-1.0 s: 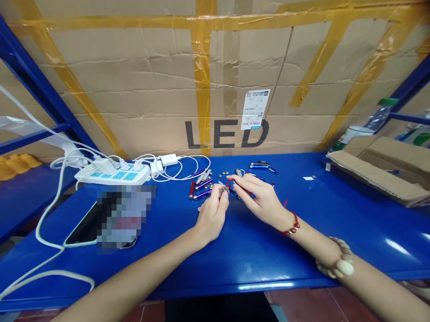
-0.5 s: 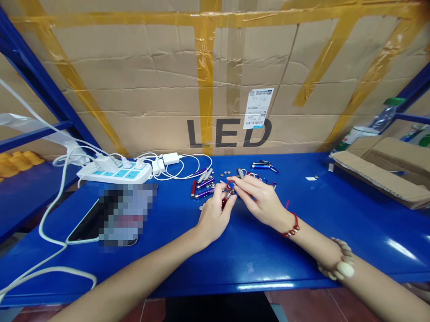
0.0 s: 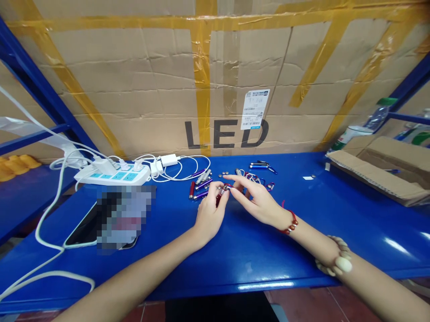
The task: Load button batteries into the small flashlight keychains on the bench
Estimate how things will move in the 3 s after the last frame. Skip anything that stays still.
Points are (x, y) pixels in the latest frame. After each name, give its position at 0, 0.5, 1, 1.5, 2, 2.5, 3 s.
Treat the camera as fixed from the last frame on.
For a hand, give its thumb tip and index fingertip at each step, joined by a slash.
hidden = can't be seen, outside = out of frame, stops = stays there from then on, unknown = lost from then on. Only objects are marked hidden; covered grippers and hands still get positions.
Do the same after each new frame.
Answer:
red flashlight keychain: (220, 194) (222, 198) (223, 201) (230, 191) (266, 164) (261, 166) (301, 171)
right hand: (232, 191)/(223, 177) (228, 194)/(222, 185) (228, 194)/(222, 190) (239, 175)/(232, 179) (277, 156)/(269, 158) (270, 168)/(268, 164) (255, 232)/(238, 227)

